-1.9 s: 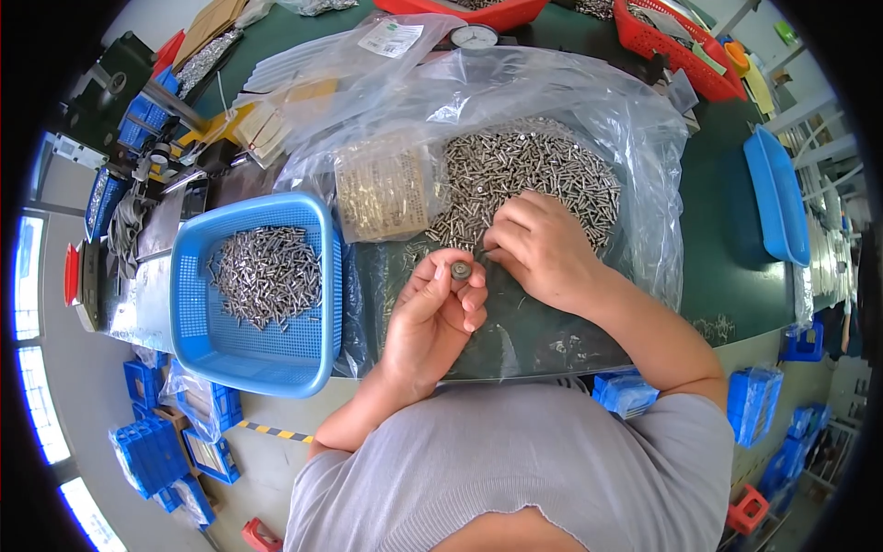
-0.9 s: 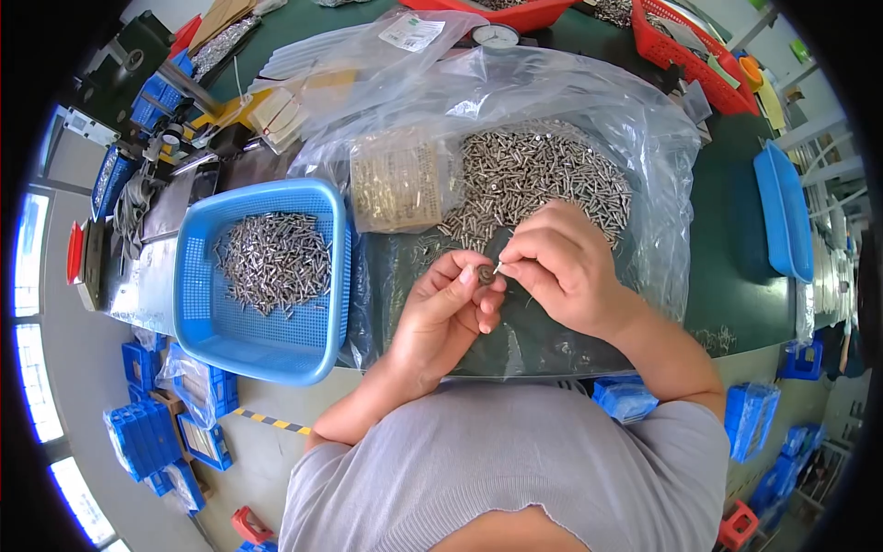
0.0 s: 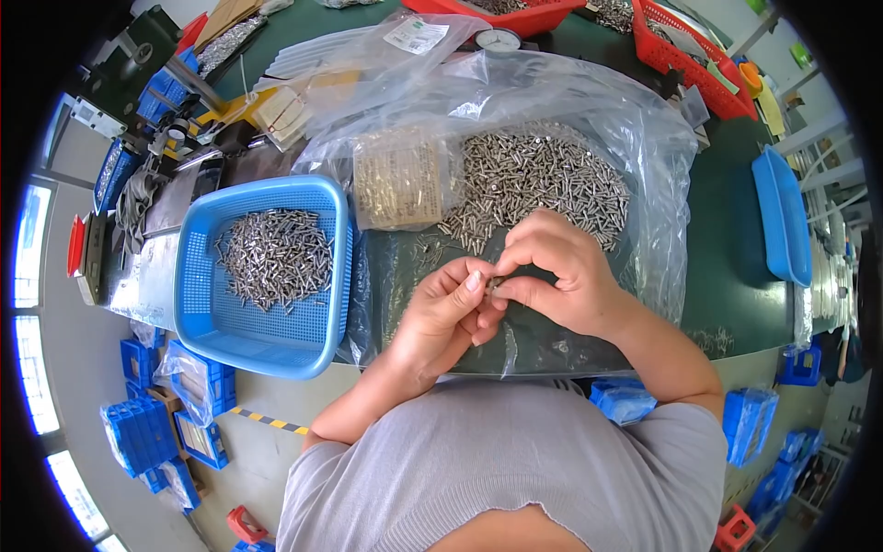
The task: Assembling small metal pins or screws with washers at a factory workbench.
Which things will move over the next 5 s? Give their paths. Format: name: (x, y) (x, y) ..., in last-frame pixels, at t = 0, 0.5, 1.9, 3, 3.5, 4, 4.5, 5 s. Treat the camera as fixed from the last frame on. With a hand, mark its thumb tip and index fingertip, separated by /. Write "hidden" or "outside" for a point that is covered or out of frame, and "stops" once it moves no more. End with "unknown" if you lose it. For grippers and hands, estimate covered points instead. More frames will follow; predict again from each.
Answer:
small round metal ring gauge: (493, 284) (480, 269) (492, 283) (488, 276) stops
small metal pin: hidden (512, 246) (493, 279) hidden hidden hidden hidden hidden
small metal pin: hidden hidden hidden (513, 267) (495, 275) (494, 282) hidden hidden
right hand: (505, 288)/(504, 265) (526, 248)/(522, 237) (501, 289)/(508, 268) (518, 260)/(525, 258) (498, 278)/(507, 266) (509, 284)/(516, 270) (535, 254)/(535, 243) (536, 241)/(544, 235)

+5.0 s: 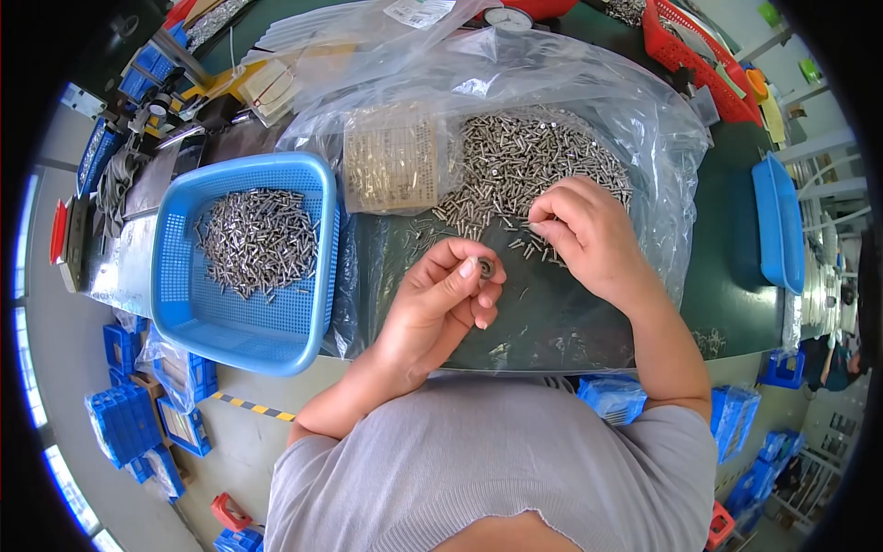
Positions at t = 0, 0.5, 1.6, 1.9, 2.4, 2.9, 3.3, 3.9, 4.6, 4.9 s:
small metal pin: hidden (512, 241) (495, 268) hidden hidden hidden hidden hidden hidden hidden
small metal pin: hidden hidden hidden hidden (502, 241) (498, 267) (491, 274) hidden hidden hidden
right hand: (537, 231)/(546, 225) (525, 247)/(532, 236) (503, 283)/(515, 264) (527, 233)/(532, 223) (516, 244)/(521, 231) (508, 260)/(508, 257) (498, 282)/(502, 263) (540, 240)/(537, 229) (514, 257)/(523, 255) (505, 266)/(517, 264)

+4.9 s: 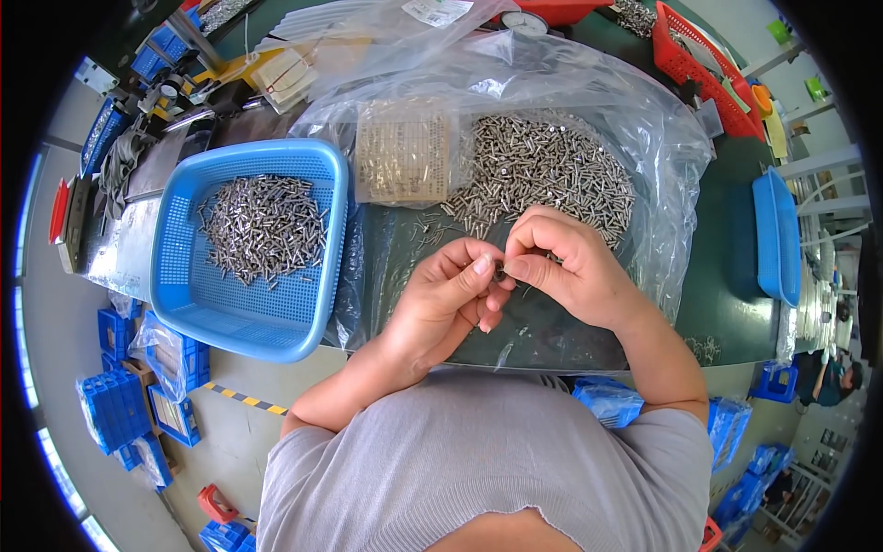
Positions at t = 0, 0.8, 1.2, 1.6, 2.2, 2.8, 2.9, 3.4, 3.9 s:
small metal pin: hidden hidden hidden (527, 223) (503, 260) (502, 269) (502, 269) (498, 272) hidden
right hand: (510, 263)/(522, 261) (533, 262)/(533, 241) (531, 243)/(538, 232) (532, 232)/(537, 222) (517, 253)/(523, 251) (517, 262)/(525, 262) (516, 262)/(524, 261) (506, 283)/(514, 260) (550, 246)/(550, 232)

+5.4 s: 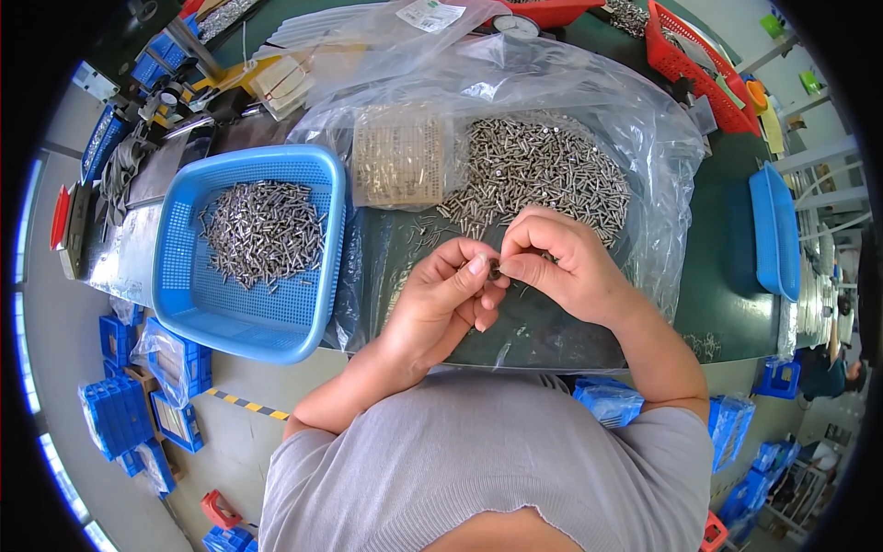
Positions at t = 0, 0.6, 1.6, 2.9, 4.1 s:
small metal pin: hidden hidden (508, 245) (490, 275) hidden
right hand: (506, 266)/(519, 262) (500, 275)/(512, 256) (519, 245)/(524, 240) (493, 286)/(505, 263) (514, 258)/(519, 255)

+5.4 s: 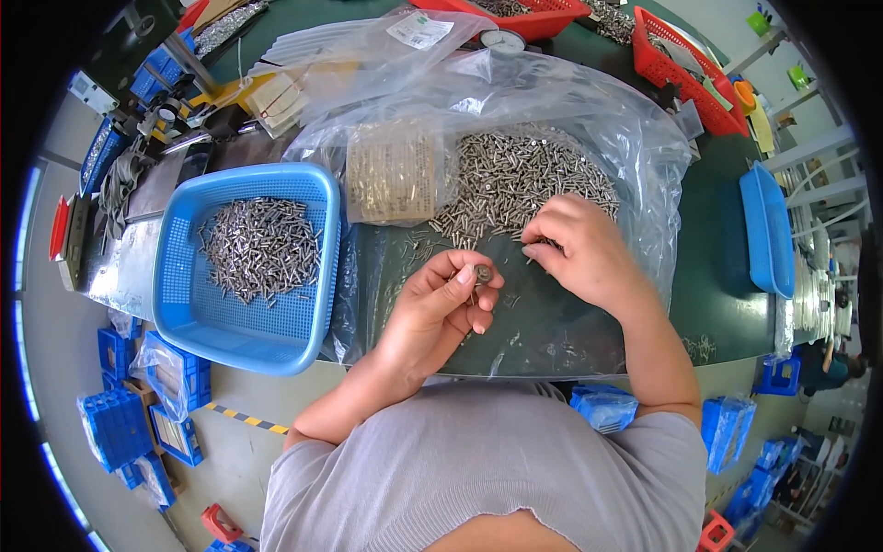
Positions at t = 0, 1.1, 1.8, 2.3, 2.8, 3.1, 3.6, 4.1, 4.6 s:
small metal pin: hidden hidden (529, 265) (512, 260) (492, 284) (487, 295) (485, 280) stops
right hand: (537, 248)/(540, 238) (492, 290)/(500, 273) (545, 261)/(544, 250) (530, 262)/(537, 254) (510, 281)/(521, 277) (502, 291)/(513, 285) (494, 280)/(505, 271) (491, 285)/(500, 275) (496, 277)/(501, 276)

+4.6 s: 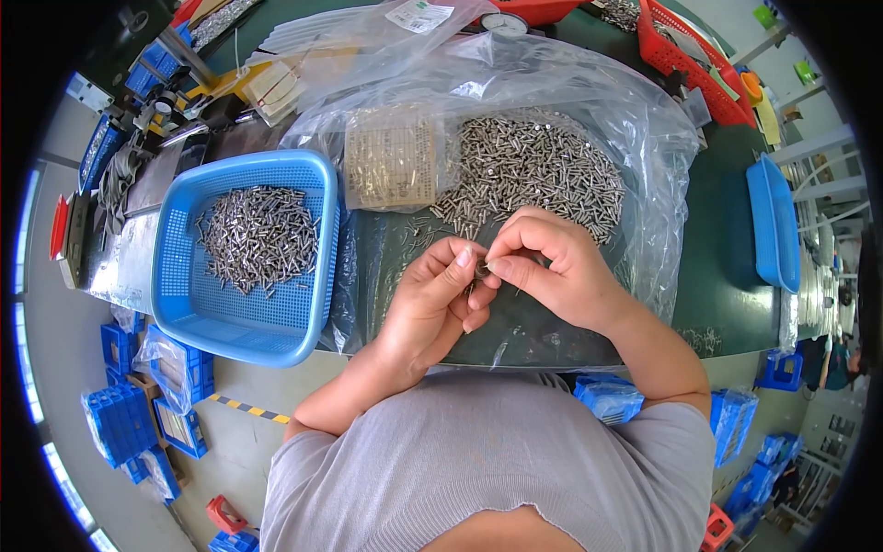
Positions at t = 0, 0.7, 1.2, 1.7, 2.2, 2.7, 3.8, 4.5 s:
small metal pin: hidden hidden hidden hidden (497, 229) (492, 262) hidden hidden
right hand: (498, 263)/(503, 262) (499, 269)/(507, 251) (532, 227)/(534, 214) (523, 239)/(526, 226) (515, 234)/(517, 228) (506, 261)/(510, 257) (508, 227)/(511, 217) (507, 247)/(511, 246)

